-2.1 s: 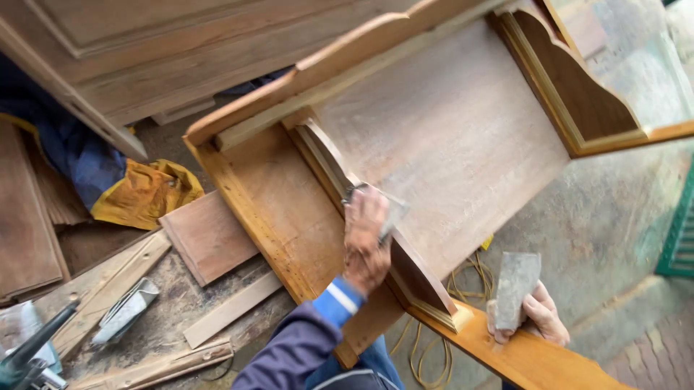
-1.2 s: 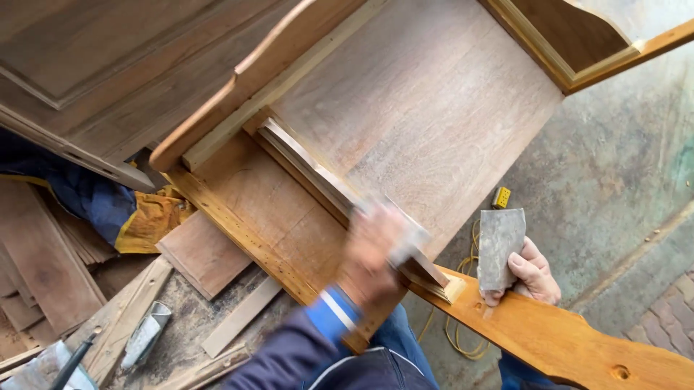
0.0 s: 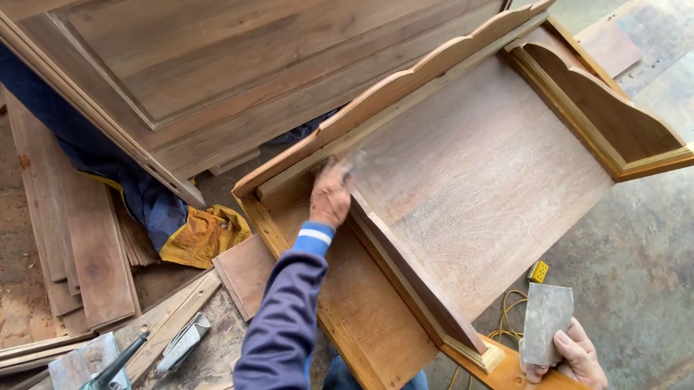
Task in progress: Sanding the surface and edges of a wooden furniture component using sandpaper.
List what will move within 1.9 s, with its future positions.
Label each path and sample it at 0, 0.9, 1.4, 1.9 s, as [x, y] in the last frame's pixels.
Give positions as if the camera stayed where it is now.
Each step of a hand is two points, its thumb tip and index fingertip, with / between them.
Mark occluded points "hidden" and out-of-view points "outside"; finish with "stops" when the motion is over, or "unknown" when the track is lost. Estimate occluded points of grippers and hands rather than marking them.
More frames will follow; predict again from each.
worn folded grey sandpaper: [343, 167] [366, 221] [431, 344] [443, 357]
rectangular folded grey sandpaper: [545, 324] [557, 327] [529, 328] [532, 314]
left hand: [355, 183]/[360, 170] [378, 225]/[358, 206] [437, 353]/[426, 322] [448, 373]/[441, 335]
right hand: [561, 337]/[542, 316] [568, 339]/[553, 315] [540, 341]/[524, 323] [541, 322]/[533, 312]

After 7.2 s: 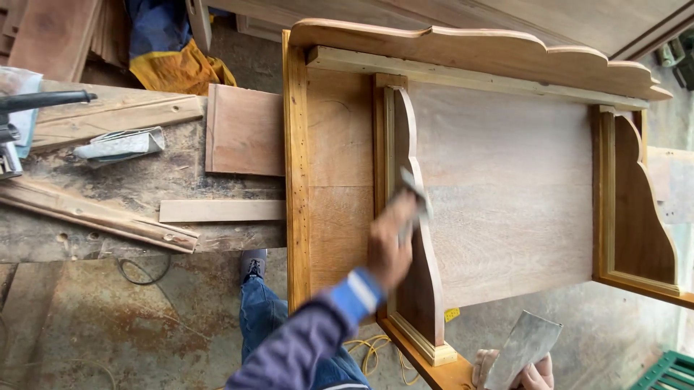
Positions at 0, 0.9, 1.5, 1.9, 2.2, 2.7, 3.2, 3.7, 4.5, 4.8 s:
worn folded grey sandpaper: [413, 203] [412, 260] [371, 153] [364, 152] [348, 134] [344, 130] [344, 134] stops
rectangular folded grey sandpaper: [523, 350] [507, 331] [466, 274] [436, 234] [414, 224] [418, 241] [422, 228] [426, 215] [420, 169] [425, 191]
left hand: [403, 226]/[414, 212] [403, 275]/[416, 256] [355, 166]/[373, 145] [355, 150]/[368, 139] [343, 138]/[354, 130] [341, 141]/[352, 128] [340, 143]/[353, 129] stops
right hand: [526, 360]/[516, 334] [515, 349]/[506, 328] outside [425, 272]/[429, 242] [418, 251]/[419, 220] [420, 273]/[413, 229] [418, 276]/[411, 234] [418, 236]/[442, 197] [413, 185]/[441, 159] [413, 196]/[441, 174]

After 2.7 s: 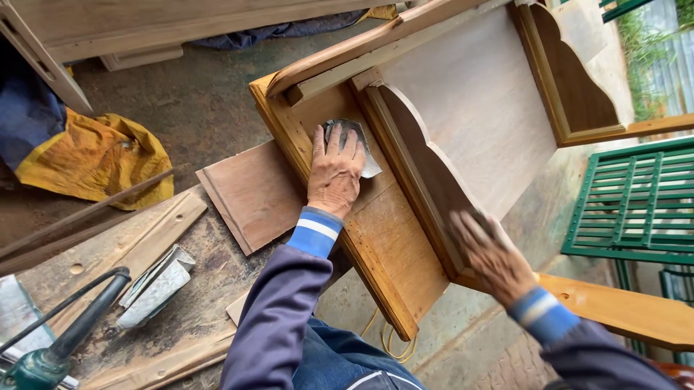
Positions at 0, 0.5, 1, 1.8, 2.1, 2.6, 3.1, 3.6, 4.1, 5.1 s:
worn folded grey sandpaper: [351, 146] [354, 151] [353, 151] [355, 148] [356, 149] [357, 151] [369, 152] [369, 156] stops
rectangular folded grey sandpaper: [460, 225] [460, 214] [460, 201] [433, 155] [446, 176] [403, 114] [470, 238] [476, 262] [466, 264] [477, 267]
left hand: [354, 159]/[357, 141] [354, 162]/[359, 142] [355, 162]/[359, 142] [353, 163]/[362, 143] [355, 163]/[363, 144] [355, 166]/[365, 144] [361, 170]/[374, 148] [361, 173]/[377, 153] stops
right hand: [473, 253]/[452, 218] [467, 252]/[451, 221] [455, 219]/[473, 184] [429, 170]/[454, 142] [434, 181]/[459, 157] [406, 123]/[425, 107] [474, 236]/[485, 225] [467, 287]/[467, 254] [458, 312]/[466, 274] [472, 324]/[486, 283]

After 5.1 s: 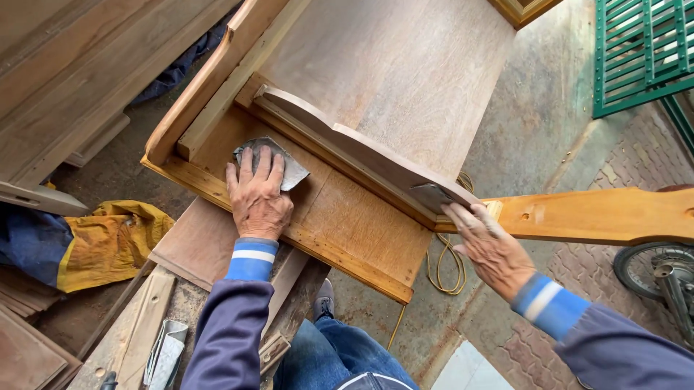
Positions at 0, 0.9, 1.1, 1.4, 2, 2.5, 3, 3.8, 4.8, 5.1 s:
worn folded grey sandpaper: [273, 163] [275, 162] [276, 161] [276, 159] [281, 152] [279, 150] [280, 160] [277, 166] stops
rectangular folded grey sandpaper: [433, 196] [415, 190] [423, 194] [491, 172] [458, 158] [414, 152] [355, 209] [384, 242] [377, 216] [329, 188]
left hand: [275, 186]/[278, 156] [278, 184]/[279, 154] [278, 183]/[280, 153] [279, 182]/[281, 150] [283, 182]/[286, 145] [282, 180]/[285, 144] [278, 184]/[284, 152] [276, 189]/[280, 155] stops
right hand: [452, 251]/[446, 208] [441, 198]/[430, 175] [455, 198]/[446, 165] [501, 204]/[496, 179] [448, 191]/[453, 158] [408, 184]/[419, 163] [360, 233]/[349, 211] [407, 249]/[378, 238] [405, 240]/[377, 223] [365, 214]/[338, 195]

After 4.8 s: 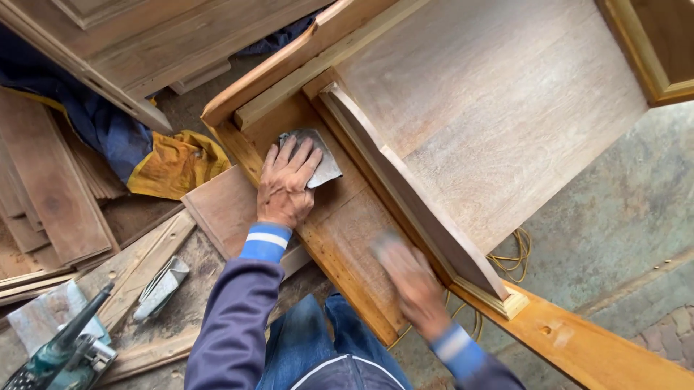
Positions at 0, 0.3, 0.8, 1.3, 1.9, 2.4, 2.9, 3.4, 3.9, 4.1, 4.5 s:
worn folded grey sandpaper: [311, 157] [310, 155] [314, 156] [260, 154] [251, 163] [248, 163] [246, 161] [249, 159] [251, 160] [256, 160] [258, 156]
rectangular folded grey sandpaper: [386, 245] [355, 196] [374, 220] [352, 197] [313, 145] [301, 187] [348, 249] [387, 307] [348, 246] [365, 230] [383, 227]
left hand: [302, 180]/[318, 150] [303, 176]/[317, 148] [305, 173]/[318, 145] [274, 175]/[256, 145] [263, 178]/[239, 154] [262, 179]/[237, 154] [259, 177]/[236, 153] [262, 171]/[239, 148] [266, 175]/[242, 149] [269, 177]/[244, 149] [278, 181]/[252, 144]
right hand: [402, 281]/[381, 252] [377, 237]/[359, 206] [389, 256]/[371, 220] [377, 229]/[348, 199] [335, 186]/[311, 147] [326, 219]/[294, 188] [375, 276]/[338, 250] [404, 327]/[374, 300] [379, 279]/[349, 251] [383, 271]/[355, 230] [394, 266]/[379, 235]

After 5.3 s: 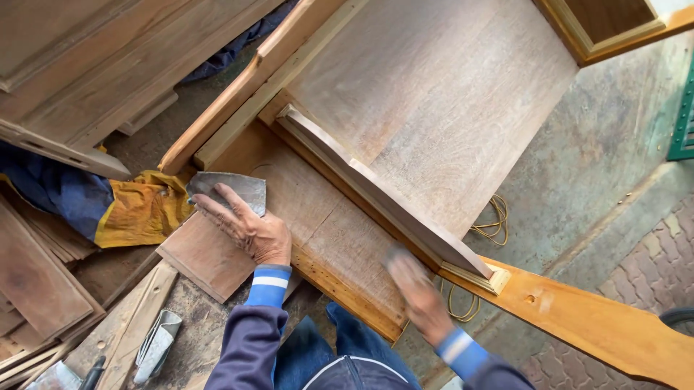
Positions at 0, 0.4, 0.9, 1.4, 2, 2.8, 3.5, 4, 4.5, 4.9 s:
rectangular folded grey sandpaper: [397, 260] [356, 226] [351, 218] [340, 195] [308, 172] [278, 141] [342, 192] [330, 187] [332, 188] [376, 232]
right hand: [411, 290]/[388, 263] [380, 255]/[358, 232] [379, 248]/[359, 228] [351, 217]/[339, 196] [327, 192]/[311, 172] [315, 171]/[292, 150] [364, 209]/[343, 190] [361, 219]/[338, 190] [350, 228]/[346, 203] [389, 256]/[379, 232]

